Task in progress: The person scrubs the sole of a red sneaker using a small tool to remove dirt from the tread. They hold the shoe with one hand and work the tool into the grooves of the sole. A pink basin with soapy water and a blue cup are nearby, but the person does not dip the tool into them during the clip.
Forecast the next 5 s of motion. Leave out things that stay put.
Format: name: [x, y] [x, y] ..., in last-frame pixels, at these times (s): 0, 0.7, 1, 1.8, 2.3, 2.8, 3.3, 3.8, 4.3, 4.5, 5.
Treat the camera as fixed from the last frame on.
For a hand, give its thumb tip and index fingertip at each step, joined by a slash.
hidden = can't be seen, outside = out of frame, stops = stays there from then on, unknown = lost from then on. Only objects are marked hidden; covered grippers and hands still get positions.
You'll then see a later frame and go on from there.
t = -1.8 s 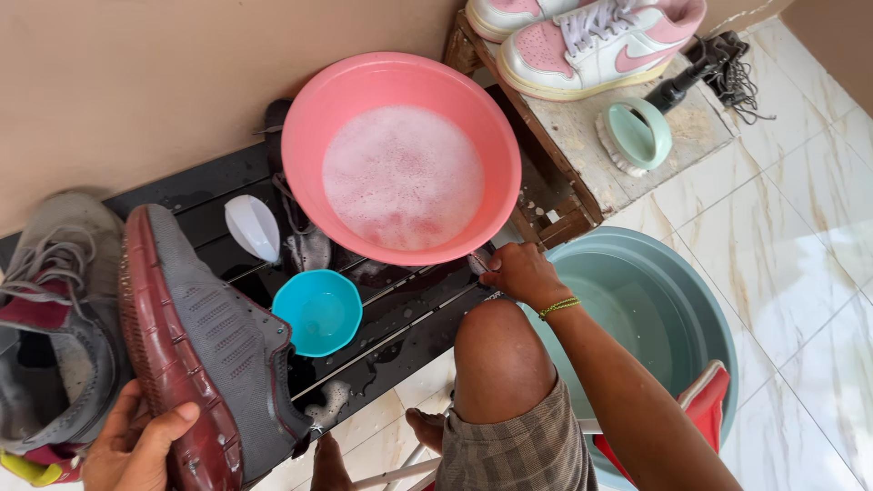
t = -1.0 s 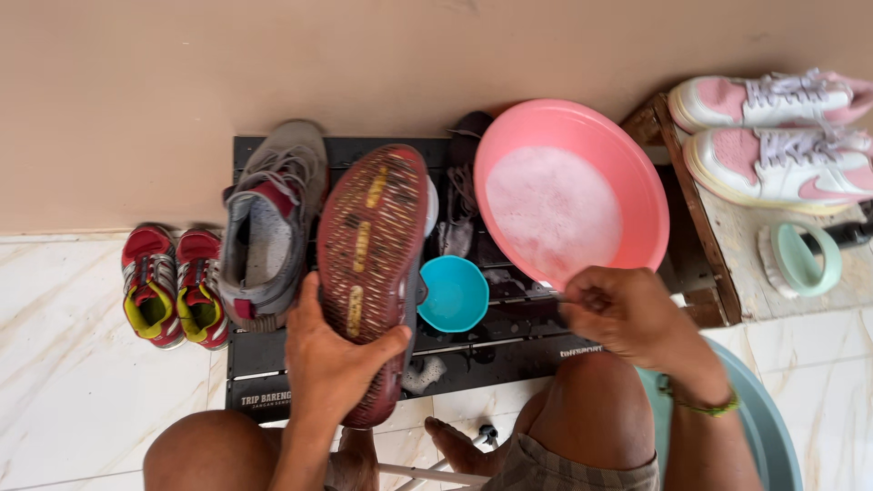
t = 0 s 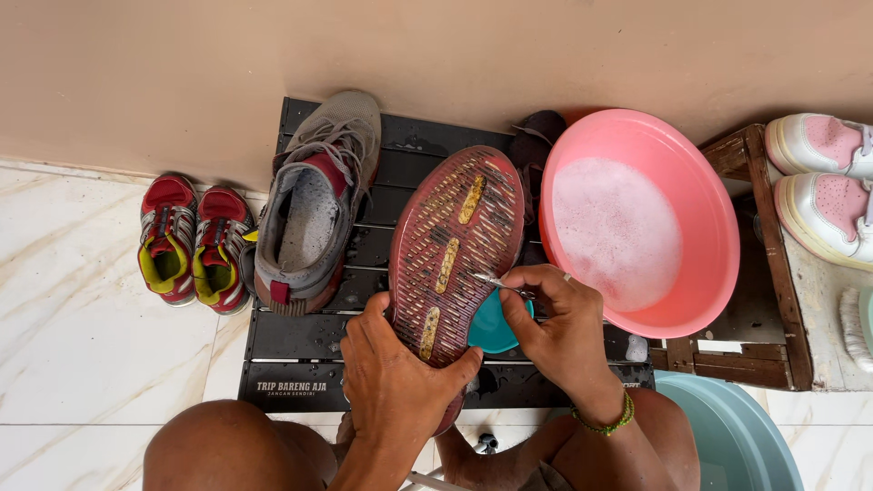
small metal pick tool: [488, 280] [476, 274] [474, 274] [526, 256] [512, 270] [495, 309] [475, 297] [472, 301] [473, 294] stops
left hand: [475, 356]/[382, 298] [478, 347]/[385, 293] [477, 348]/[384, 293] [480, 354]/[389, 296] [421, 279]/[376, 252] [404, 276]/[375, 224] [409, 280]/[380, 227] [411, 278]/[379, 227] [417, 281]/[391, 227] [409, 279]/[383, 225] [417, 280]/[386, 223]
right hand: [504, 292]/[504, 283] [493, 294]/[490, 272] [491, 291]/[487, 275] [534, 273]/[536, 255] [518, 284]/[520, 267] [493, 320]/[495, 302] [490, 307]/[488, 298] [483, 306]/[482, 308] [483, 307]/[492, 299] [494, 306]/[497, 295] [494, 304]/[491, 295]

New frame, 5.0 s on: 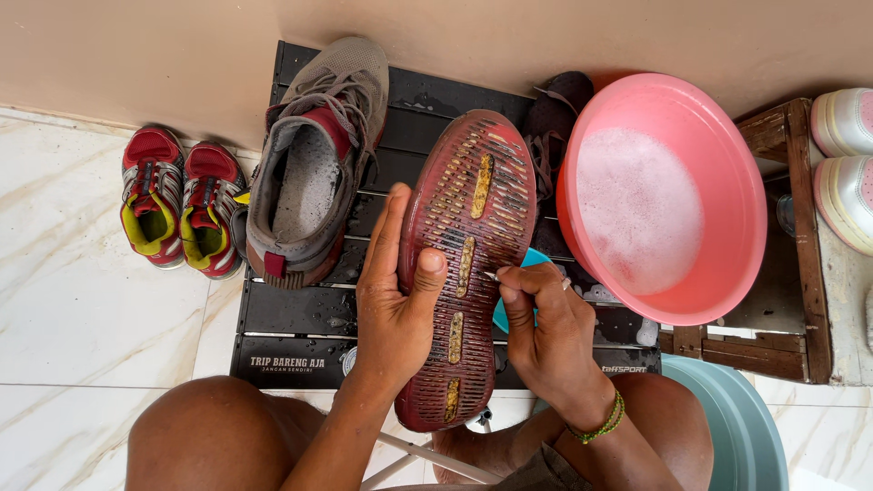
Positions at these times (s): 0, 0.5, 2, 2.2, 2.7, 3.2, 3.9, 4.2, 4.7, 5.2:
gray sneaker with red sole: [464, 270] [468, 271] [454, 247] [457, 249] [452, 247] [446, 247] [436, 242] [441, 244] [434, 237] [427, 237]
small metal pick tool: [492, 276] [500, 278] [468, 336] [461, 324] [448, 324] [443, 326] [458, 319] [467, 312] [465, 310] [454, 310]
left hand: [433, 258]/[400, 194] [438, 258]/[409, 196] [414, 236]/[384, 178] [421, 235]/[389, 180] [414, 232]/[383, 179] [408, 232]/[375, 182] [404, 225]/[364, 177] [416, 230]/[368, 181] [409, 226]/[361, 181] [398, 225]/[349, 182]
right hand: [511, 288]/[509, 278] [522, 285]/[511, 277] [500, 338]/[472, 332] [500, 331]/[465, 314] [477, 338]/[456, 323] [452, 334]/[458, 332] [481, 330]/[468, 308] [487, 327]/[473, 303] [501, 312]/[475, 295] [484, 312]/[458, 295]

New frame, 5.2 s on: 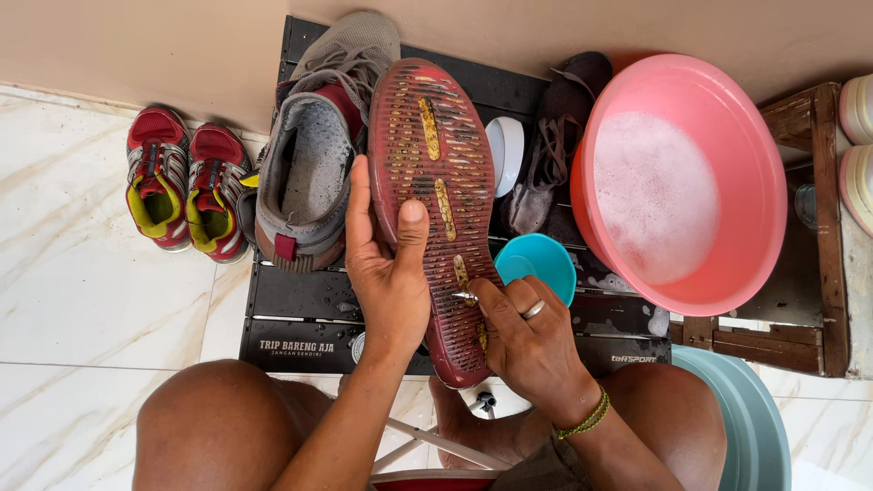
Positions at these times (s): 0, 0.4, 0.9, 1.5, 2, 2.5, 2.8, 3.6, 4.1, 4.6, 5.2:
gray sneaker with red sole: [441, 221] [445, 226] [463, 222] [437, 219] [439, 219] [444, 224] [445, 226] [459, 234] stops
small metal pick tool: [467, 297] [477, 294] [509, 263] [514, 250] [502, 257] [533, 283] [520, 254] [471, 259] [456, 255] stops
small blue cup: [535, 270] [535, 270] [535, 270] [535, 270] [528, 286] [564, 310] [587, 300] stops
left hand: [412, 208]/[360, 163] [418, 212]/[364, 156] [481, 276]/[395, 197] [487, 332]/[420, 248] [479, 323]/[414, 242] [479, 323]/[407, 240] [469, 319]/[409, 240] [458, 320]/[421, 233] [453, 320]/[416, 234] [457, 323]/[425, 235] [457, 323]/[427, 237]
right hand: [497, 300]/[471, 282] [486, 304]/[482, 286] [519, 278]/[514, 262] [491, 267]/[507, 261] [538, 255]/[500, 235] [565, 276]/[545, 269] [517, 269]/[519, 261] [484, 266]/[477, 267] [475, 265]/[466, 267] [495, 267]/[465, 255] [481, 257]/[461, 255]

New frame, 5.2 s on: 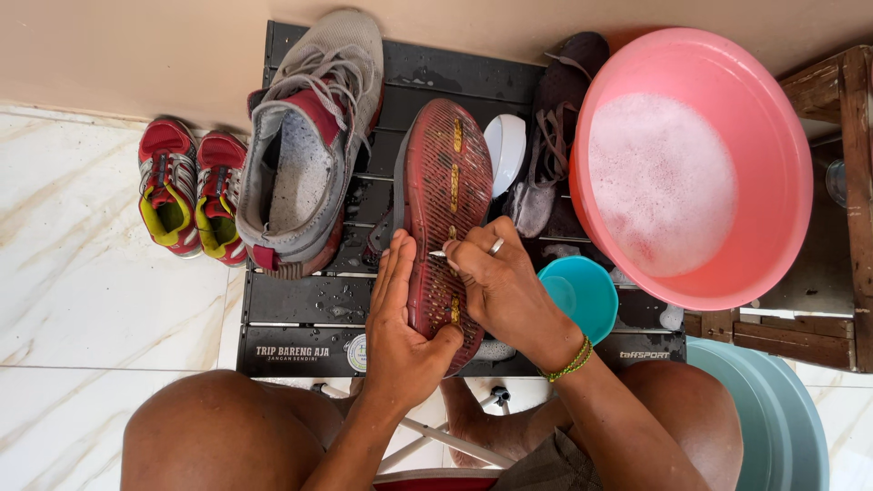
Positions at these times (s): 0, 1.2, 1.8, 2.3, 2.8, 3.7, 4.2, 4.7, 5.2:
small metal pick tool: [439, 254] [457, 263] [436, 253] [444, 257] [442, 256] [453, 260] [439, 253] [443, 257] [452, 259]
right hand: [468, 257]/[447, 256] [474, 262]/[474, 273] [458, 256]/[448, 259] [465, 258]/[455, 263] [464, 259]/[454, 266] [479, 261]/[462, 265] [460, 258]/[450, 260] [497, 275]/[459, 268] [471, 260]/[463, 266]

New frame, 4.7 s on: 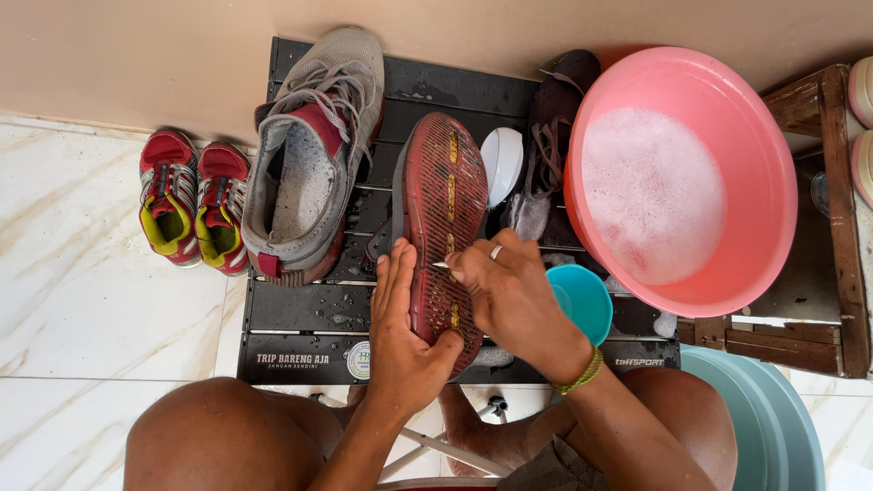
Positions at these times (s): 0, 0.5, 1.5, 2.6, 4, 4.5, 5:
left hand: [447, 333]/[407, 248] [448, 333]/[408, 248] [452, 332]/[413, 248] [451, 328]/[411, 246] [454, 316]/[417, 250] stops
right hand: [494, 282]/[458, 275] [470, 267]/[461, 273] [484, 278]/[470, 280] [480, 270]/[476, 278] [484, 273]/[455, 263] [491, 280]/[456, 266] [491, 282]/[452, 262]

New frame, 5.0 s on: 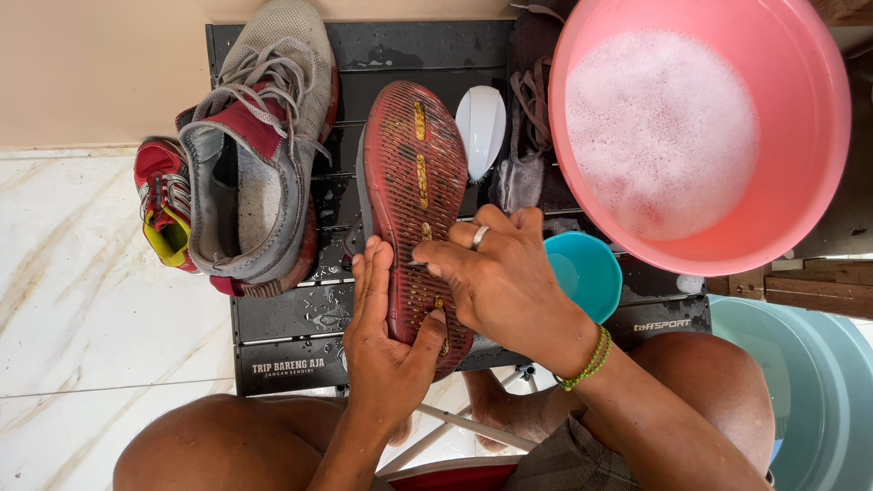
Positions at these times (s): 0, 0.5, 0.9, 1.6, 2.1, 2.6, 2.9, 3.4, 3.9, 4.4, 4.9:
small metal pick tool: [419, 265] [439, 271] [418, 260] [423, 263] [416, 265] [409, 269] [415, 267] [412, 267] [419, 269] [422, 269] [439, 270]
right hand: [465, 271]/[418, 256] [477, 272]/[438, 260] [459, 262]/[414, 255] [453, 263]/[427, 259] [446, 269]/[420, 258] [430, 270]/[410, 263] [436, 267]/[418, 256] [437, 269]/[412, 258] [472, 280]/[420, 260] [451, 272]/[423, 259] [451, 270]/[439, 259]

